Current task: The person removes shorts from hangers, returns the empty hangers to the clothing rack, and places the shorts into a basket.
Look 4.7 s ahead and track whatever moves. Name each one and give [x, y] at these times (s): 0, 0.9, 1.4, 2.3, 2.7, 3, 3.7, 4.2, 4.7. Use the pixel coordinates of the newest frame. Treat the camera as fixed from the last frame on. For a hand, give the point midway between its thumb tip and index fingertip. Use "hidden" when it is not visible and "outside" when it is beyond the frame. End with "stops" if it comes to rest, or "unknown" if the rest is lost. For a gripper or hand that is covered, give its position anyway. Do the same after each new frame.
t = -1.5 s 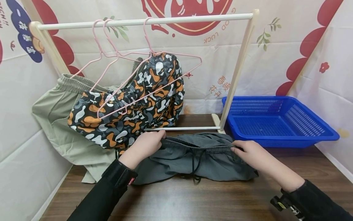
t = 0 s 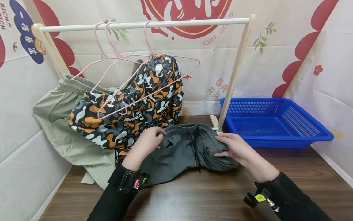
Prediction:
dark gray shorts: [188, 152] [184, 145] [183, 140] [185, 138] [185, 141] [186, 141] [183, 143] [181, 148] [178, 148]
left hand: [170, 135] [181, 124] [186, 118] [191, 120] [195, 121] [196, 123] [186, 118] [181, 123] [172, 118]
right hand: [220, 137] [209, 126] [204, 119] [203, 116] [202, 117] [201, 118] [198, 120] [200, 126] [189, 143]

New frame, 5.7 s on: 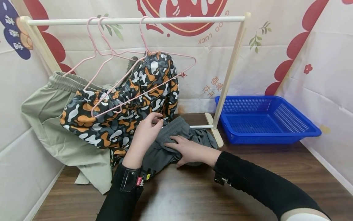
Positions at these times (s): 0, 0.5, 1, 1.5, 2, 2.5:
dark gray shorts: [174, 146] [173, 145] [171, 146] [177, 148] [185, 148] [200, 135]
left hand: [169, 117] [173, 120] [173, 120] [174, 119] [174, 118] [179, 118]
right hand: [176, 155] [176, 153] [182, 147] [194, 133] [204, 126] [220, 113]

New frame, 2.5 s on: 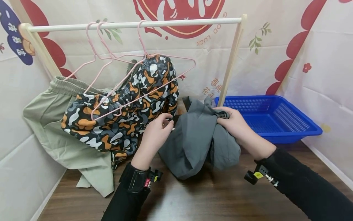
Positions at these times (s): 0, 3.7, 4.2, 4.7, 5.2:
dark gray shorts: [200, 136] hidden hidden [247, 116] [247, 116]
left hand: [179, 119] [212, 115] [211, 116] [206, 115] [196, 110]

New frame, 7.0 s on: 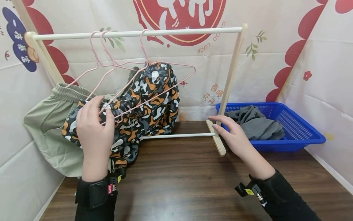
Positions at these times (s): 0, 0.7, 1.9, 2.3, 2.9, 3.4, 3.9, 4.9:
orange camouflage shorts: [130, 118] [130, 118] [119, 127] [119, 128] [119, 127] [119, 124] [121, 128] [135, 133]
pink wire hanger: [116, 77] [116, 77] [116, 77] [116, 77] [111, 75] [108, 71] [113, 79] [130, 95]
left hand: [111, 102] [92, 102] [87, 106] [86, 107] [82, 107] [79, 107] [85, 117] [100, 125]
right hand: [216, 121] [211, 124] [202, 139] stops

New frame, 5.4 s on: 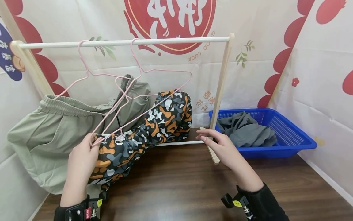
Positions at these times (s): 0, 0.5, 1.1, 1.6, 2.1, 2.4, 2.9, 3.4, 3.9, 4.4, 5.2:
orange camouflage shorts: [141, 138] [142, 145] [151, 150] [155, 154] [158, 153] [158, 153] [157, 152] [159, 153] [158, 154] [157, 156] [162, 158]
pink wire hanger: [131, 108] [142, 115] [154, 127] [162, 131] [171, 134] [174, 135] [173, 134] [173, 131] [174, 133] [177, 136] [175, 134]
left hand: [104, 138] [112, 140] [124, 147] [128, 150] [131, 150] [131, 150] [129, 146] [127, 144] [128, 145] [129, 147] [140, 141]
right hand: [204, 134] [204, 134] [204, 133] [203, 133] [201, 134] [200, 137] [199, 141] [201, 138] [198, 138] [195, 139] [195, 135]

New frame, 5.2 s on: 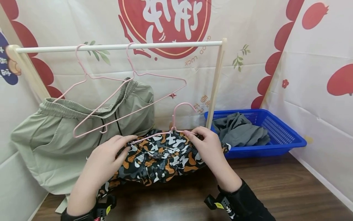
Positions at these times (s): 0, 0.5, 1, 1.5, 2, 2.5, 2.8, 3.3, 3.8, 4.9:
orange camouflage shorts: [161, 158] [162, 160] [162, 161] [163, 162] [164, 163] [166, 162] [168, 160] [169, 158] [167, 158] [169, 174]
pink wire hanger: [173, 134] [174, 135] [178, 138] [183, 140] [188, 137] [195, 134] [199, 133] [202, 130] [205, 129] [195, 140]
left hand: [139, 143] [143, 144] [148, 145] [155, 148] [148, 148] [139, 147] [134, 145] [130, 140] [129, 140] [147, 153]
right hand: [192, 135] [192, 134] [185, 137] [186, 138] [191, 134] [198, 130] [201, 129] [206, 127] [210, 126] [199, 137]

